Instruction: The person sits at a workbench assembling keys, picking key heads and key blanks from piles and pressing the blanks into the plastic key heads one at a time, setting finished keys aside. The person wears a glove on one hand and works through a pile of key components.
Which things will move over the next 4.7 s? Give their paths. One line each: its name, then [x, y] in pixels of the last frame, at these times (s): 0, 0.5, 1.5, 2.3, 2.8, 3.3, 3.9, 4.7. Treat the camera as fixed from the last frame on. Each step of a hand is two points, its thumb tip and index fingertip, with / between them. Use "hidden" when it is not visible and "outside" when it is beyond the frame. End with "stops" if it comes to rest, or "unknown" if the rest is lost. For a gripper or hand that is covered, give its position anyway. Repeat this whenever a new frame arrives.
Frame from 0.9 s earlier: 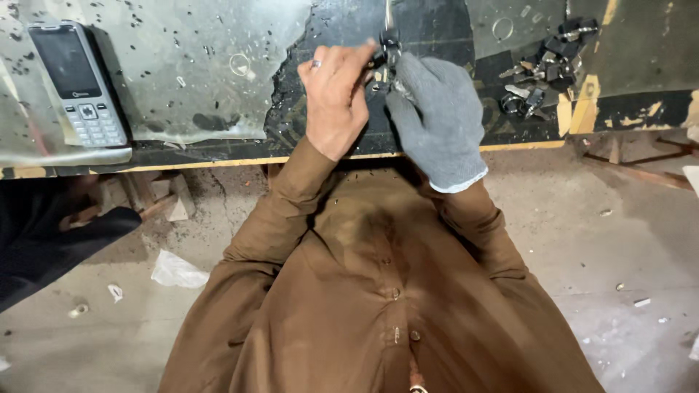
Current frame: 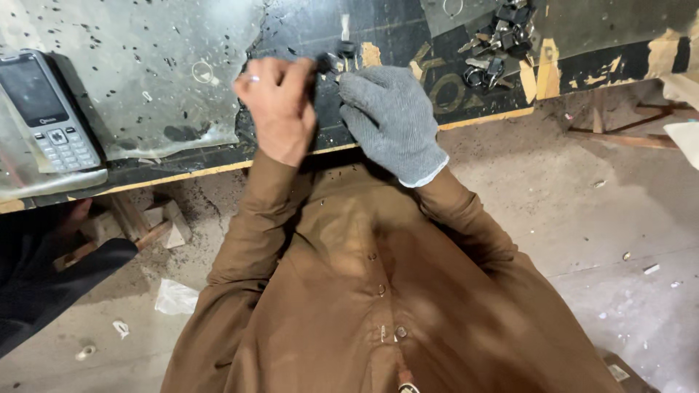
cloth-wrapped trimming knife: [340, 81] [365, 77] [410, 71] [401, 77] [394, 130] [388, 125] [388, 141] [385, 112]
black-headed keys on a ring: hidden hidden hidden hidden hidden hidden [370, 138] [361, 49]
left hand: [303, 86]/[311, 62] [321, 109]/[316, 76] [86, 120]/[44, 122] [117, 116]/[41, 116] unknown
right hand: [344, 106]/[341, 82] [332, 104]/[325, 77] [403, 89]/[412, 31] [380, 102]/[400, 37] [376, 148]/[391, 106] [370, 142]/[382, 96] [361, 150]/[362, 109] [358, 95]/[355, 68]

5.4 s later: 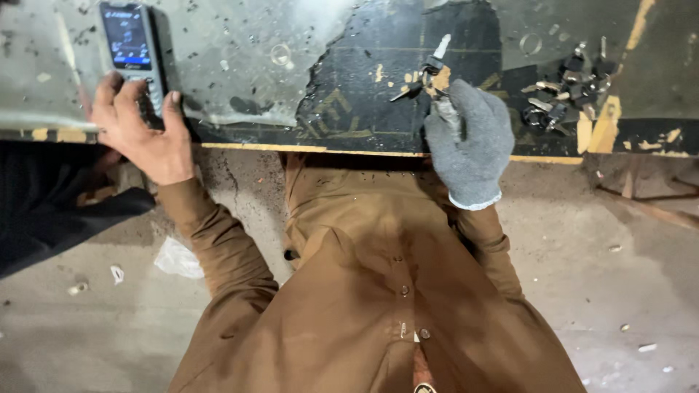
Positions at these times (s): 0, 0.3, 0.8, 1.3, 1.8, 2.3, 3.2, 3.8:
cloth-wrapped trimming knife: [446, 109] [447, 111] [447, 111] [486, 136] [429, 122] [426, 114] [421, 99] hidden
black-headed keys on a ring: [427, 74] [427, 74] [427, 74] [427, 71] [427, 68] [427, 64] [423, 65] [407, 68]
left hand: [174, 97]/[140, 78] [170, 94]/[144, 80] [173, 83]/[134, 77] [414, 127]/[440, 104] [410, 89]/[407, 77] [398, 97]/[403, 88] [391, 94]/[398, 63] [382, 109]/[385, 78]
right hand: [436, 118]/[456, 88] [434, 116]/[457, 88] [435, 120]/[458, 92] [450, 145]/[489, 105] [433, 130]/[438, 106] [414, 109]/[416, 86] [420, 102]/[423, 77] [397, 111]/[396, 82]

